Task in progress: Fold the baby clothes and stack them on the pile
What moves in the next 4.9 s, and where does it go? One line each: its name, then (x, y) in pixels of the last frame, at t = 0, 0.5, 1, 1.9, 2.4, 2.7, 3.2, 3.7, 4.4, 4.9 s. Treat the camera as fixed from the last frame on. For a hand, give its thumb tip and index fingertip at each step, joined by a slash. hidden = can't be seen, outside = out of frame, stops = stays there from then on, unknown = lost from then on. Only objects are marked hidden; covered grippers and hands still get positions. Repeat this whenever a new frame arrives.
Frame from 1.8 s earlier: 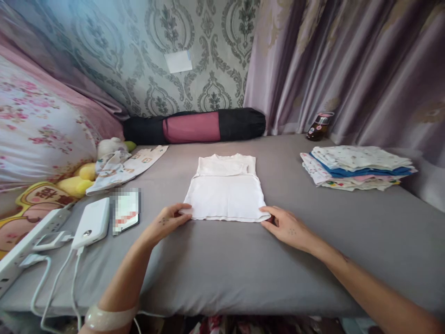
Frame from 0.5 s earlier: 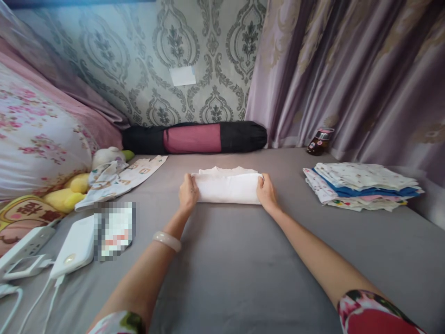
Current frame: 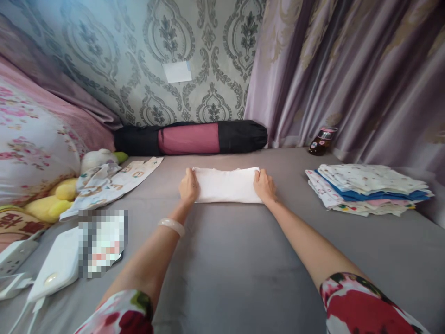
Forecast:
left hand: (194, 173)/(193, 173) (197, 174)/(196, 174) (198, 176)/(196, 178) (221, 184)/(221, 176) (220, 183)/(222, 176) (219, 180)/(214, 173) (218, 183)/(214, 176) (213, 181)/(208, 174) (210, 183)/(205, 176) (214, 180)/(209, 179)
right hand: (257, 172)/(259, 175) (256, 173)/(259, 177) (258, 177)/(260, 176) (223, 183)/(222, 175) (224, 183)/(222, 175) (225, 180)/(228, 172) (228, 185)/(232, 175) (234, 181)/(238, 173) (242, 184)/(247, 175) (237, 177)/(246, 176)

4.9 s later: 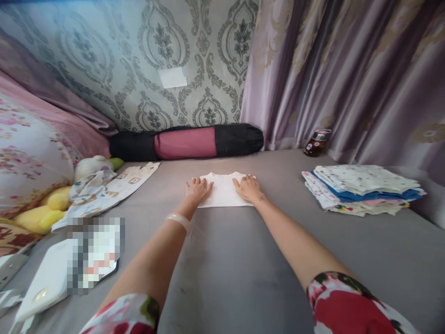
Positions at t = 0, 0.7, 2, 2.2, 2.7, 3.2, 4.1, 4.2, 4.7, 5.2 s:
plain white baby shirt: (225, 190) (225, 190) (225, 190) (225, 190) (225, 190) (225, 190) (225, 187) (225, 187) (228, 182) (231, 218)
left hand: (212, 184)/(206, 183) (221, 188)/(219, 180) (219, 182)/(220, 181) (217, 181)/(218, 179) (215, 178)/(214, 174) (205, 178)/(207, 177) (198, 177)/(197, 177) (198, 175)/(197, 176) (194, 179)/(197, 176) (188, 229)/(201, 228)
right hand: (235, 181)/(243, 179) (229, 184)/(229, 178) (228, 182)/(225, 179) (231, 182)/(228, 177) (232, 178)/(234, 173) (243, 176)/(238, 173) (250, 174)/(248, 174) (253, 172)/(251, 172) (266, 174)/(259, 172) (276, 228)/(258, 226)

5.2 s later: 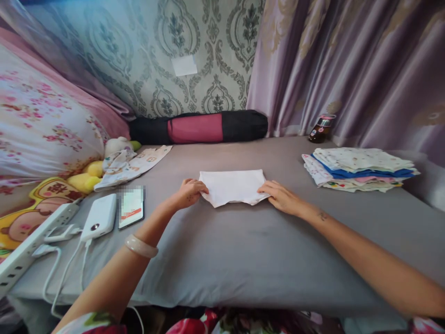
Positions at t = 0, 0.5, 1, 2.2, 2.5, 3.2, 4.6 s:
left hand: (198, 193)/(208, 195) (214, 186)/(217, 184) (230, 185)/(230, 177) (226, 180)/(219, 174) (218, 181)/(214, 175) (233, 183)/(226, 176) (210, 183)/(208, 180)
right hand: (272, 196)/(256, 194) (257, 189)/(249, 189) (234, 186)/(232, 176) (240, 179)/(250, 172) (246, 179)/(254, 172) (241, 179)/(244, 173) (219, 182)/(221, 174)

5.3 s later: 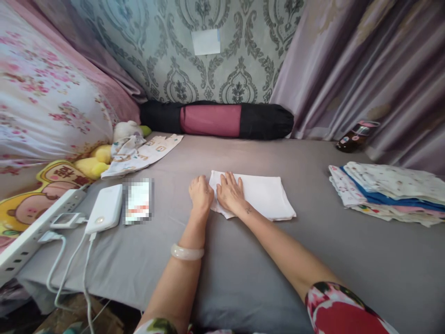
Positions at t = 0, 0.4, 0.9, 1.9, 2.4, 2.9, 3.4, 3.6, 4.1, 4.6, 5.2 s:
left hand: (205, 183)/(206, 178) (199, 182)/(202, 176) (198, 181)/(198, 174) (204, 181)/(208, 174) (223, 188)/(225, 180) (226, 187)/(225, 180) (234, 190)/(227, 180) (234, 190)/(226, 180) unknown
right hand: (220, 185)/(222, 175) (216, 185)/(219, 175) (207, 182)/(211, 172) (215, 189)/(216, 178) (226, 188)/(227, 177) (237, 186)/(238, 177) (241, 187)/(241, 178) (249, 187)/(249, 178) (251, 189)/(253, 179) (259, 189)/(264, 180) (288, 187)/(284, 184)

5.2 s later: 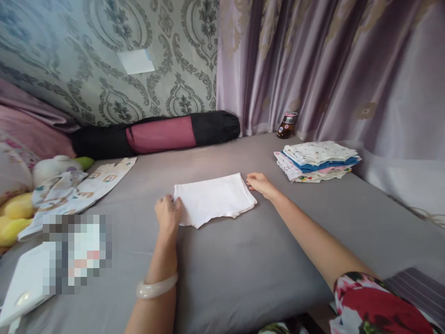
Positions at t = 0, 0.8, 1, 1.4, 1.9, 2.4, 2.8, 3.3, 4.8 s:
plain white baby shirt: (212, 199) (214, 200) (220, 194) (291, 150) (349, 123) (342, 131) (331, 137) (310, 150) (310, 150)
left hand: (178, 198)/(174, 197) (186, 195)/(179, 199) (192, 182)/(183, 183) (250, 144)/(243, 149) (300, 131)/(298, 134) (300, 141)/(294, 145) (283, 163)/(278, 164) (209, 195)/(197, 201) (197, 207)/(187, 211)
right hand: (247, 178)/(244, 177) (243, 188)/(243, 191) (248, 181)/(248, 184) (309, 141)/(307, 143) (350, 118)/(356, 116) (343, 131)/(351, 127) (333, 142)/(342, 136) (331, 144)/(333, 145) (246, 185)/(248, 175)

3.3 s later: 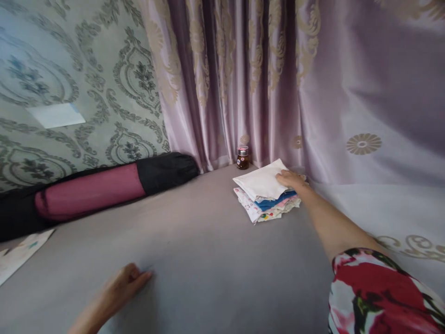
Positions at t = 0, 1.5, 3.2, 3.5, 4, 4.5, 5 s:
white baby pants with orange print: (19, 252) (19, 252) outside outside (33, 320) (71, 308) (104, 294)
left hand: (150, 272)/(134, 285) (125, 306)/(104, 322) outside (57, 263)/(63, 260) (121, 269)/(131, 263) (121, 292)/(131, 265) (135, 273)/(139, 260)
right hand: (279, 174)/(282, 174) (201, 241)/(205, 224) (169, 274)/(174, 251) (171, 273)/(174, 251) (162, 257)/(152, 233) (174, 246)/(176, 249) (182, 240)/(186, 245)

